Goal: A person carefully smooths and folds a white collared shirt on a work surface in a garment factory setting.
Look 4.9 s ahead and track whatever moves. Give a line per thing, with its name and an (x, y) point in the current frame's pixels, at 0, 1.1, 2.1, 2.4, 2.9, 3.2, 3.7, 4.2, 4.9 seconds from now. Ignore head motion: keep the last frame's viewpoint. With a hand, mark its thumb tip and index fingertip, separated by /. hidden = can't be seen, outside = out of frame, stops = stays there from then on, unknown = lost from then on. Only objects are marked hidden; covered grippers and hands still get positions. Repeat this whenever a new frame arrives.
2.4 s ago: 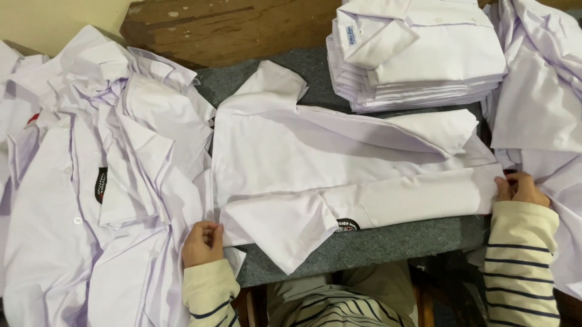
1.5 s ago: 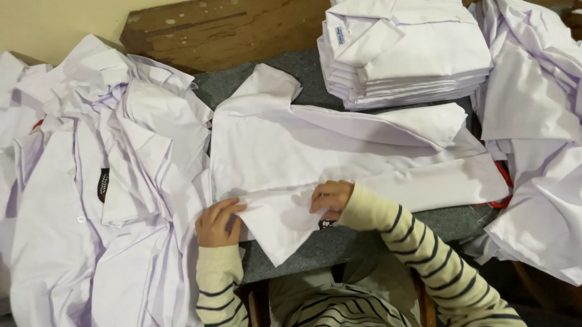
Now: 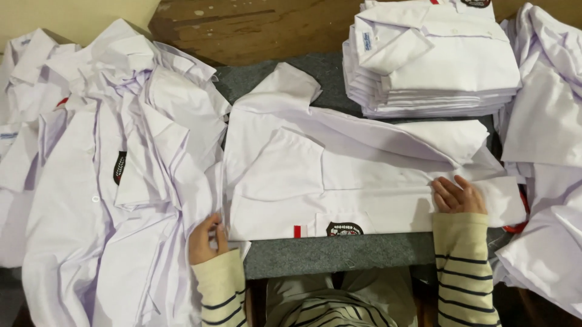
left hand: (218, 228)/(215, 217) (223, 227)/(223, 232) (229, 228)/(226, 235) (231, 228)/(227, 235) (227, 225)/(224, 209) (229, 228)/(225, 212) (227, 238)/(224, 240) (229, 229)/(227, 234) (265, 221)/(253, 197)
right hand: (468, 186)/(455, 179) (259, 181)/(245, 167) (234, 191)/(229, 182) (237, 182)/(230, 168) (234, 196)/(222, 181) (233, 185)/(220, 173) (257, 193)/(247, 181) stops

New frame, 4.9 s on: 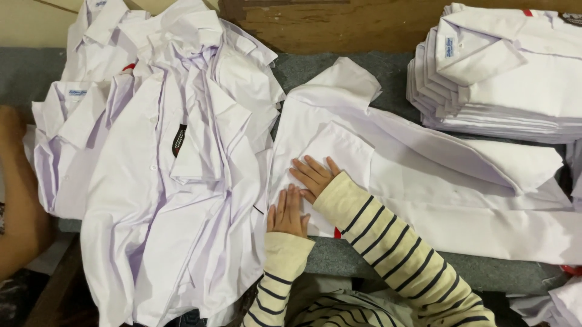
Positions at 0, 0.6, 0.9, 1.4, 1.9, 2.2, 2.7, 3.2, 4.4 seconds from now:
left hand: (305, 216)/(297, 190) (307, 222)/(287, 192) (347, 206)/(351, 191) (311, 196)/(312, 181) (360, 217)/(369, 201) (356, 219)/(366, 196) (357, 220)/(368, 196) (297, 192)/(309, 173) (364, 202)/(367, 185)
right hand: (301, 190)/(292, 169) (389, 144)/(378, 137) (381, 200)/(352, 192) (452, 200)/(425, 188) (375, 218)/(374, 201) (375, 219)/(378, 198) (374, 218)/(376, 198) (416, 214)/(409, 190) (543, 211)/(517, 196)

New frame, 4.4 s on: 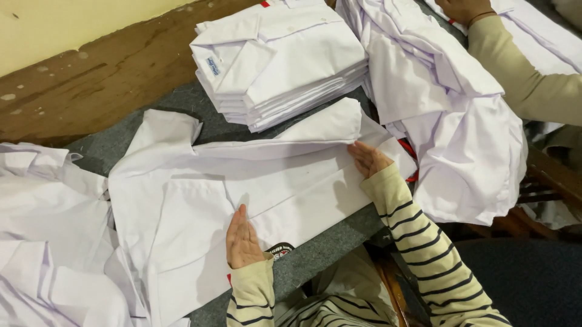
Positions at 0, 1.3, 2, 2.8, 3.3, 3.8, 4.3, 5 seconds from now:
left hand: (238, 235)/(237, 214) (239, 239)/(236, 217) (243, 236)/(240, 216) (239, 237)/(237, 216) (206, 277)/(200, 262) (205, 280)/(213, 264) (204, 283)/(212, 268) (215, 269)/(216, 255)
right hand: (374, 147)/(357, 143) (377, 179)/(384, 152) (354, 178)/(372, 150) (357, 182)/(384, 148) (294, 192)/(293, 167) (218, 186)/(222, 185) (220, 179)/(231, 182) (228, 189)/(232, 174)

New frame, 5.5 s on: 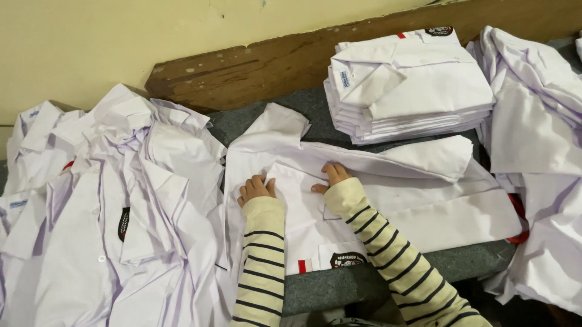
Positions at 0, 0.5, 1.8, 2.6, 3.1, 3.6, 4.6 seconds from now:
left hand: (274, 179)/(263, 182) (289, 192)/(288, 176) (231, 207)/(237, 192) (267, 244)/(256, 233) (257, 222)/(250, 213) (295, 236)/(277, 213) (248, 209)/(254, 193)
right hand: (313, 188)/(323, 170) (313, 177)/(296, 189) (313, 184)/(318, 176) (316, 263)/(309, 249) (336, 226)/(330, 215) (330, 221)/(333, 218) (335, 196)/(316, 188)

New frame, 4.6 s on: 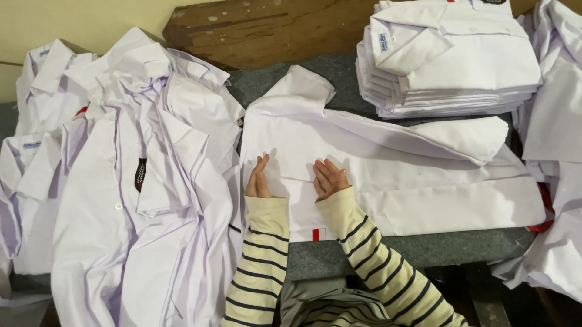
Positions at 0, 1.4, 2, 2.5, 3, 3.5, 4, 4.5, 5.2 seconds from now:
left hand: (258, 173)/(265, 157) (230, 168)/(239, 153) (273, 179)/(279, 161) (273, 180)/(280, 163) (274, 178)/(281, 162) (272, 181)/(279, 165) (270, 181)/(276, 165) (268, 181)/(274, 166) (251, 216)/(260, 190)
right hand: (347, 169)/(327, 160) (345, 170)/(320, 161) (410, 162)/(374, 153) (454, 168)/(421, 179) (349, 176)/(360, 205) (434, 170)/(436, 196) (474, 172)/(472, 199) (544, 166)/(526, 191) outside/(556, 183)

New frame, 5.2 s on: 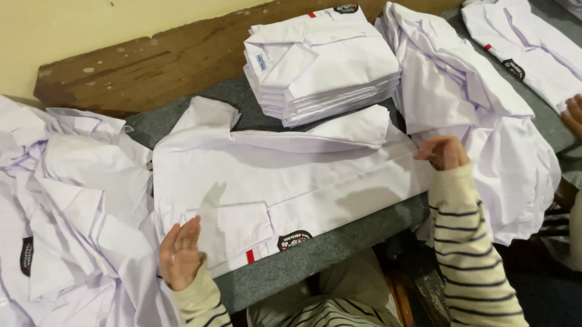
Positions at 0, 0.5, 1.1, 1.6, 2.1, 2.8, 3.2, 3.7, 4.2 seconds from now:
white collared shirt: (282, 173) (280, 175) (282, 177) (288, 192) (290, 190) (291, 184) (292, 183) (291, 182) (287, 184)
left hand: (172, 257)/(177, 227) (186, 281)/(182, 271) (173, 274)/(170, 283) (173, 298)/(165, 305) (192, 232)/(190, 226) (168, 175)/(156, 172) (171, 178)/(165, 176) (165, 174)/(158, 177) (162, 175)/(155, 176)
right hand: (453, 144)/(429, 147) (414, 195)/(403, 182) (415, 197)/(403, 184) (425, 214)/(413, 201) (357, 172)/(361, 134) (374, 87)/(383, 81) (377, 100)/(386, 72) (361, 139)/(358, 122) (364, 151)/(369, 131)

